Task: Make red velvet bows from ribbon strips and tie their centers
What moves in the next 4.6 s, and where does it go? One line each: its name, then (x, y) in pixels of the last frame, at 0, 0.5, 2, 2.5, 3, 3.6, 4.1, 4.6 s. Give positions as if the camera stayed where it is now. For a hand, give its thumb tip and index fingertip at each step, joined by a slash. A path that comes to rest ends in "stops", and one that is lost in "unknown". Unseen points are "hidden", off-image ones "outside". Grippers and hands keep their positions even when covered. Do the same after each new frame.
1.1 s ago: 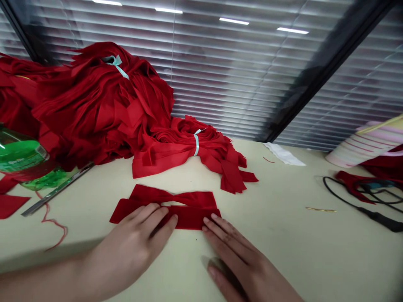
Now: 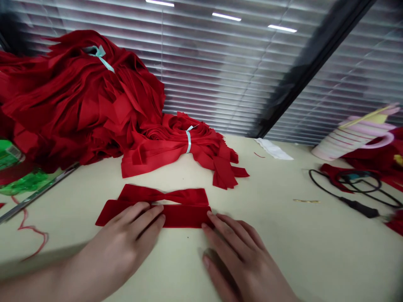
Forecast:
left hand: (134, 237)/(165, 224) (134, 238)/(163, 223) (136, 239)/(161, 227) (134, 239)/(162, 226) (134, 238)/(162, 225) (141, 229)/(161, 221) (147, 230)/(161, 223) (146, 230)/(163, 225)
right hand: (211, 255)/(202, 228) (211, 251)/(201, 226) (217, 240)/(206, 224) stops

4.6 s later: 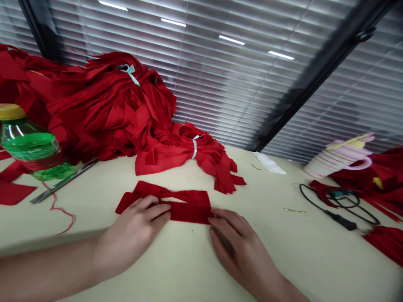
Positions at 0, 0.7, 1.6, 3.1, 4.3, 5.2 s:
left hand: (157, 221)/(172, 217) (159, 220)/(170, 218) (170, 227)/(171, 220) (165, 216)/(168, 217) (165, 243)/(166, 210) (165, 244)/(162, 211)
right hand: (217, 231)/(207, 221) (217, 231)/(208, 221) (193, 216)/(183, 215) (180, 213)/(180, 209) (176, 211)/(171, 219) (176, 214)/(172, 219)

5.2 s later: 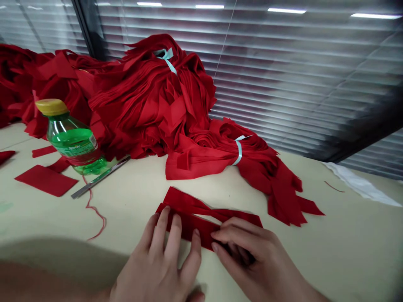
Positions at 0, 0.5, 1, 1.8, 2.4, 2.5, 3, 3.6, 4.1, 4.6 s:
left hand: (202, 285)/(198, 232) (190, 280)/(198, 233) (191, 281)/(200, 236) (199, 279)/(208, 239) (202, 283)/(208, 240) (200, 283)/(208, 240) (191, 279)/(192, 229) (203, 280)/(192, 233) (190, 278)/(193, 232) (182, 277)/(202, 235)
right hand: (218, 244)/(212, 250) (219, 241)/(215, 245) (227, 249)/(228, 246) (224, 247)/(218, 244) (218, 239)/(210, 238) (218, 240)/(210, 239) (218, 240)/(211, 239) (218, 240)/(211, 241) (221, 256)/(207, 242) (212, 253)/(209, 236)

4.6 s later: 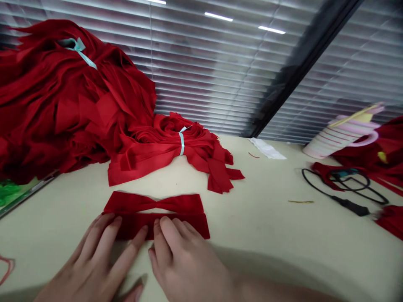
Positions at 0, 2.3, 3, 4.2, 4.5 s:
left hand: (134, 280)/(145, 231) (137, 279)/(149, 232) (136, 280)/(150, 233) (142, 284)/(152, 232) (142, 289)/(148, 230)
right hand: (157, 245)/(154, 230) (214, 254)/(204, 231) (214, 253)/(204, 231) (168, 234)/(158, 229) (162, 234)/(155, 221)

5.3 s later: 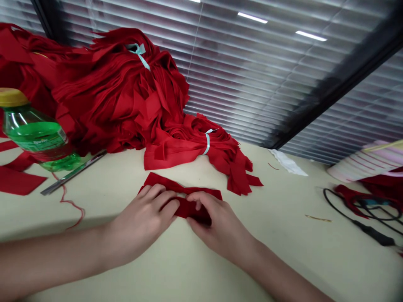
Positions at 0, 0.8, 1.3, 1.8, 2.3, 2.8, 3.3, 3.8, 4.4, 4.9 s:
left hand: (174, 213)/(182, 206) (172, 214)/(182, 210) (170, 215)/(180, 211) (169, 215)/(180, 210) (171, 216)/(177, 213) stops
right hand: (194, 217)/(188, 202) (192, 217)/(186, 201) (193, 216)/(187, 198) (192, 216)/(187, 195) (194, 217)/(186, 195) (190, 216)/(185, 198) (187, 215)/(183, 198) stops

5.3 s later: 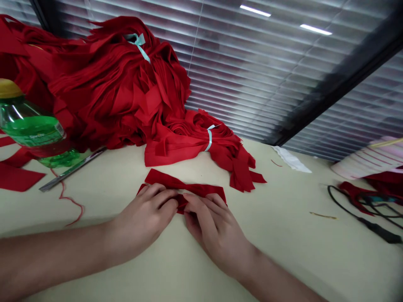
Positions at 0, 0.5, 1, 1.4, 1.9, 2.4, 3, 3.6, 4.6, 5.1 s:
left hand: (169, 210)/(178, 207) (172, 211)/(180, 206) (171, 211)/(177, 210) (170, 213)/(182, 210) (173, 214)/(182, 209) (176, 213)/(184, 207) (174, 214)/(182, 210) (178, 210)/(177, 214) (187, 201)/(182, 216) (186, 200)/(183, 210)
right hand: (191, 213)/(183, 196) (195, 213)/(181, 198) (191, 211)/(186, 193) (195, 209)/(187, 202) (192, 209)/(184, 194) (191, 214)/(181, 187) (192, 212)/(184, 188) (190, 208)/(186, 207) (193, 207)/(184, 205) (189, 206)/(182, 209)

